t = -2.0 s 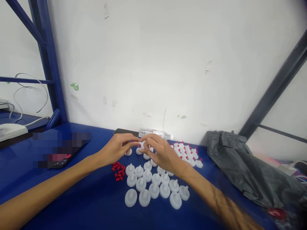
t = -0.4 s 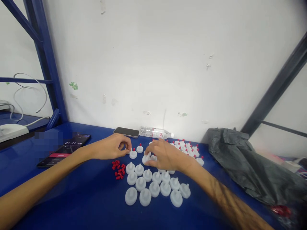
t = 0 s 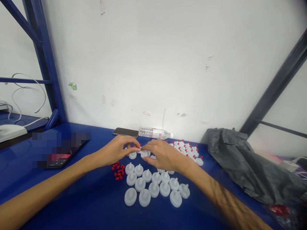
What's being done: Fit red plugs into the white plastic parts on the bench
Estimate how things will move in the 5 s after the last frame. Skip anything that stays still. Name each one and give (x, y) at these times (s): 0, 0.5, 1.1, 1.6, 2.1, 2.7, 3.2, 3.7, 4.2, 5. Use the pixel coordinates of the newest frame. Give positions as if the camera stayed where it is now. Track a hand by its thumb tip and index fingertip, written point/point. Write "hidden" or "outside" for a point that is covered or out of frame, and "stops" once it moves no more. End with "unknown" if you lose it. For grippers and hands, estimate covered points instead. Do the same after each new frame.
white plastic nozzle cap: (145, 153) (145, 148) (141, 146) (140, 140) (121, 152) stops
white plastic nozzle cap: (161, 171) (161, 171) (161, 171) (161, 171) (162, 168) (153, 164) (154, 163) (146, 153) (145, 157) (144, 144)
small red plug: (140, 149) (137, 146) (137, 145) hidden hidden (122, 147) hidden hidden hidden hidden
small red plug: hidden hidden hidden hidden hidden (115, 162) (122, 151) (139, 148) (142, 152) (139, 144)
left hand: (140, 150)/(139, 152) (139, 148)/(139, 150) (136, 144)/(134, 153) (139, 138)/(137, 141) (123, 149)/(119, 150) (115, 161)/(115, 165) (121, 155)/(119, 155) (139, 148)/(139, 150) (142, 152)/(142, 154) (141, 144)/(140, 146)
right hand: (144, 158)/(139, 153) (141, 152)/(140, 146) (141, 151)/(130, 141) (141, 147)/(136, 138) (165, 166)/(161, 164) (156, 166)/(150, 161) (155, 166)/(151, 161) (146, 155)/(140, 153) (142, 160)/(142, 157) (144, 150)/(136, 141)

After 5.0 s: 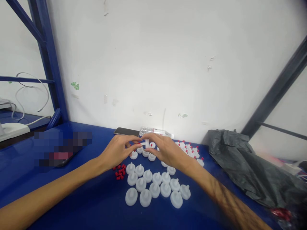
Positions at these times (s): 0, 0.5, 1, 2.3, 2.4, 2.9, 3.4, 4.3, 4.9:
white plastic nozzle cap: (146, 144) (145, 145) (144, 149) (144, 160) stops
white plastic nozzle cap: (171, 170) (171, 170) (171, 170) (171, 170) (172, 171) (157, 165) (154, 155) (148, 147) (145, 144)
small red plug: (141, 144) (140, 145) (139, 147) (144, 155) stops
left hand: (142, 144)/(142, 146) (140, 144)/(135, 154) (140, 148)/(130, 156) (129, 151)/(129, 152) (131, 148)/(132, 150) (134, 148)/(137, 150) (136, 149)/(141, 150) (140, 147)/(143, 148) (141, 141)/(139, 149)
right hand: (145, 150)/(138, 141) (144, 151)/(137, 145) (143, 152)/(137, 149) (179, 170)/(174, 169) (179, 168)/(174, 169) (158, 164)/(157, 164) (156, 160)/(155, 157) (145, 152)/(143, 145) (142, 148)/(138, 139)

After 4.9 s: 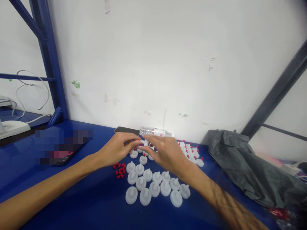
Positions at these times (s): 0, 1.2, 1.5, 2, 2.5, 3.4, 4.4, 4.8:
white plastic nozzle cap: (145, 144) (130, 154) (125, 156) stops
white plastic nozzle cap: (140, 169) (140, 169) (140, 169) (141, 170) (143, 152) (145, 145) (146, 150) (153, 156)
small red plug: hidden hidden hidden (126, 163) (140, 147) (139, 144) (148, 149) (151, 151)
right hand: (142, 148)/(138, 138) (147, 150)/(147, 155) (141, 166)/(141, 163) (139, 175)/(141, 169) (143, 157)/(141, 153) (142, 149)/(139, 143) (143, 150)/(141, 151) (147, 155)/(148, 154)

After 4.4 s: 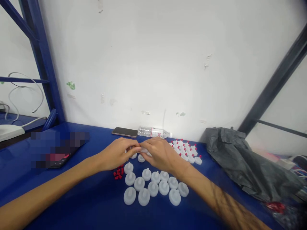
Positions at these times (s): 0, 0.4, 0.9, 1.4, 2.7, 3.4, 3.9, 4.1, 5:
white plastic nozzle cap: (144, 150) (152, 155) (152, 165) stops
white plastic nozzle cap: (129, 168) (129, 168) (141, 152) (145, 149) (143, 151) (142, 145) (140, 149) (140, 149) (158, 154)
small red plug: (146, 149) (149, 151) hidden hidden hidden (153, 159) stops
small red plug: hidden hidden hidden (122, 167) (138, 144) (137, 146) hidden hidden (157, 151)
left hand: (140, 147)/(136, 156) (131, 162)/(127, 164) (140, 148)/(139, 152) (125, 162)/(121, 166) (142, 145)/(136, 147) (143, 145)/(136, 151) (141, 150)/(133, 157) (143, 149)/(135, 155) (124, 170)/(120, 172)
right hand: (141, 150)/(139, 151) (145, 155)/(147, 154) (140, 158)/(138, 147) (145, 154)/(143, 147) (143, 155)/(142, 150) (142, 149)/(136, 142) (147, 149)/(136, 147) (142, 152)/(138, 150) (158, 153)/(156, 153)

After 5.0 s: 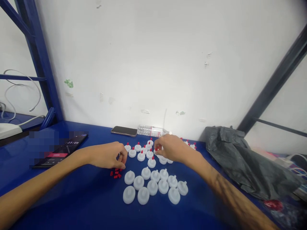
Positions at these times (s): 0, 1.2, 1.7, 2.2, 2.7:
white plastic nozzle cap: (130, 178) (130, 178) (127, 182) (140, 149) (144, 148)
left hand: (123, 169)/(119, 171) (133, 170)/(131, 170) (131, 184)/(130, 183) (142, 148)/(140, 150) (141, 141)/(140, 142)
right hand: (158, 152)/(155, 152) (156, 156)/(155, 154) (152, 149)/(153, 149) (141, 145)/(142, 146) (140, 152)/(142, 149)

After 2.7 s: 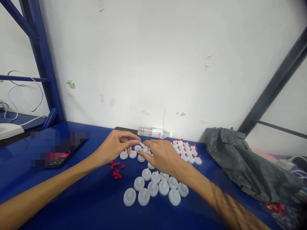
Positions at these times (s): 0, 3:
white plastic nozzle cap: (145, 149) (123, 145)
left hand: (142, 142)/(140, 143) (122, 138)/(125, 141)
right hand: (141, 152)/(142, 150) (174, 144)/(165, 144)

